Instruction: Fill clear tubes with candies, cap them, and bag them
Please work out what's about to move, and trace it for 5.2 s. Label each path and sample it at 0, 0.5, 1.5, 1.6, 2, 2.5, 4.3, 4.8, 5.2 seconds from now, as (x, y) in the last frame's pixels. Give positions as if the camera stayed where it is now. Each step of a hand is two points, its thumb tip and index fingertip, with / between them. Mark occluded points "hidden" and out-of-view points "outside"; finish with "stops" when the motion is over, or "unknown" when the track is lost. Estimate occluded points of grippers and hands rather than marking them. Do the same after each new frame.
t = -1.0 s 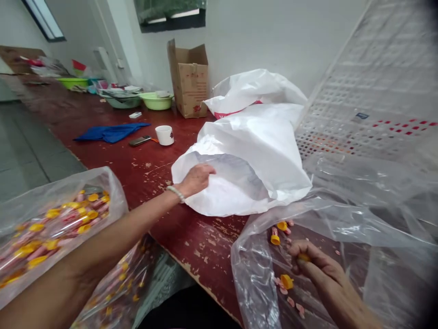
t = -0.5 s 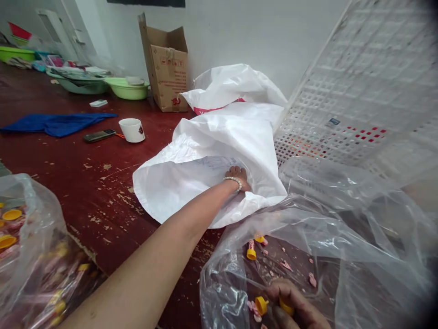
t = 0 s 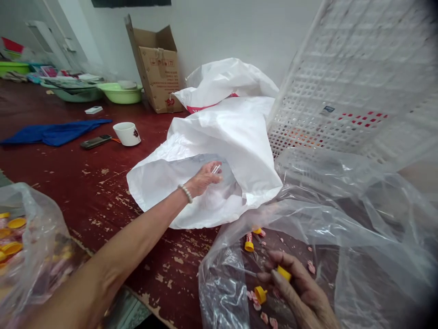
pair of clear tubes: (216, 170) (228, 252) (215, 254) (214, 261) (213, 259) (224, 267) hidden hidden hidden
yellow cap with pink candy stick: (283, 273) (254, 227) (214, 232) (216, 242) (211, 242) (228, 256) hidden hidden hidden
yellow cap with pink candy stick: (257, 231) (257, 231) (257, 231) (257, 231) (256, 228) (262, 250) hidden hidden hidden
left hand: (222, 179)/(223, 165) (242, 294)/(246, 227) (228, 248)/(232, 229) (229, 272)/(236, 238) (226, 271)/(226, 246) (241, 291)/(244, 266) unknown
right hand: (270, 269)/(265, 258) (243, 221)/(245, 211) (224, 279)/(208, 270) (226, 280)/(213, 272) (259, 239)/(254, 229) (254, 261)/(257, 239) unknown

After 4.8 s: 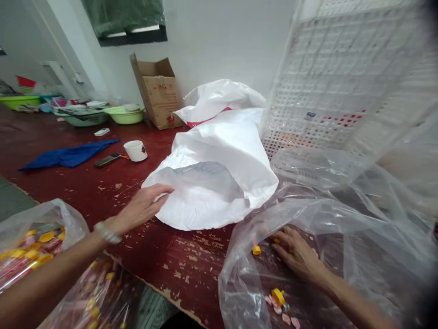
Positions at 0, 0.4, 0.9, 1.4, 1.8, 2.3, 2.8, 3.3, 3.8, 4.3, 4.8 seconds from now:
bunch of clear tubes: hidden hidden (195, 181) (201, 186) (190, 196) (184, 197) (186, 190) (183, 194) (182, 193) (181, 193) (182, 222)
right hand: (274, 243)/(268, 240) (277, 246)/(268, 241) (282, 260)/(267, 245) (267, 170)/(260, 166) (229, 176)/(221, 172) (219, 176)/(218, 173) (193, 187)/(194, 185) (191, 189)/(188, 186) (214, 172)/(209, 169) (189, 185)/(192, 181) (202, 219)/(206, 207)

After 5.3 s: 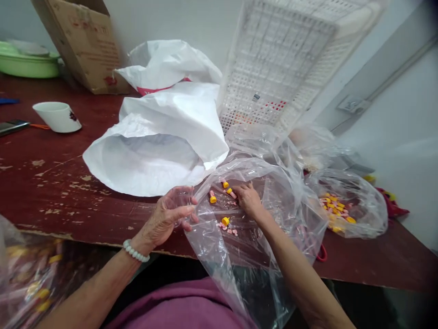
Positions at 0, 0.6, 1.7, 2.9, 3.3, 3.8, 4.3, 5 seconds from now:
bunch of clear tubes: (185, 203) (206, 214) (203, 210) (191, 210) (200, 211) (199, 210) (189, 205) (197, 226)
yellow cap with pink candy stick: (213, 198) (213, 198) (213, 198) (218, 190) (211, 206) (204, 208) (194, 203) (200, 226)
yellow cap with pink candy stick: (230, 192) (229, 203) (211, 203) (200, 202) (203, 203) (209, 202) (198, 197) (201, 224)
yellow cap with pink candy stick: (225, 185) (225, 185) (227, 186) (190, 199) (199, 201) (201, 199) (189, 195) (199, 221)
left hand: (194, 208)/(192, 191) (211, 226)/(218, 210) (211, 223)/(211, 207) (199, 222)/(199, 209) (202, 224)/(207, 210) (206, 225)/(207, 212) (197, 217)/(198, 203) (200, 232)/(208, 221)
right hand: (237, 194)/(231, 191) (217, 207)/(216, 200) (223, 189)/(224, 185) (213, 190)/(212, 188) (212, 211)/(202, 204) (230, 175)/(224, 171) (220, 189)/(217, 187) (192, 188)/(191, 173)

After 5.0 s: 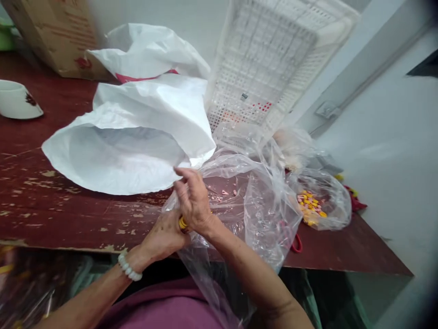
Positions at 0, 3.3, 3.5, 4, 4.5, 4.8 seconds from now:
large clear plastic bag: (236, 215) (236, 215) (218, 213) (225, 212) (231, 201) (236, 198)
left hand: (182, 230)/(191, 219) (156, 203)/(158, 185) (191, 192)/(200, 173) (208, 153)/(209, 149) (208, 136)/(207, 132) (209, 164)/(217, 149)
right hand: (173, 185)/(172, 169) (228, 178)/(240, 158) (258, 189)/(280, 175) (229, 202)/(226, 189) (241, 187)/(237, 175) (223, 191)/(218, 189)

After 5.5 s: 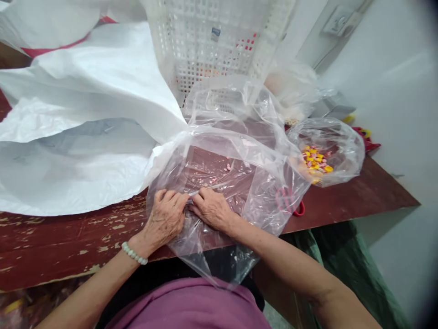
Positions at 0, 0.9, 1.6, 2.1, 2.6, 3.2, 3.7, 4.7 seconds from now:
left hand: (180, 208)/(188, 199) (200, 216)/(202, 214) (192, 218)/(197, 212) (193, 218)/(199, 211) (207, 166)/(219, 155) (201, 169)/(209, 168) (212, 176)/(211, 178) (206, 159)/(210, 161)
right hand: (189, 209)/(193, 202) (203, 197)/(205, 199) unknown

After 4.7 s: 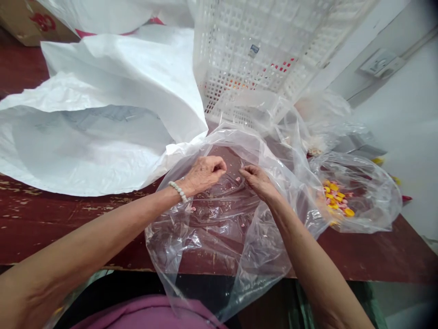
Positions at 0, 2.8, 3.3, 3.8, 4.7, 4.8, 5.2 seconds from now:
large clear plastic bag: (229, 219) (229, 219) (229, 219) (229, 219) (236, 208) stops

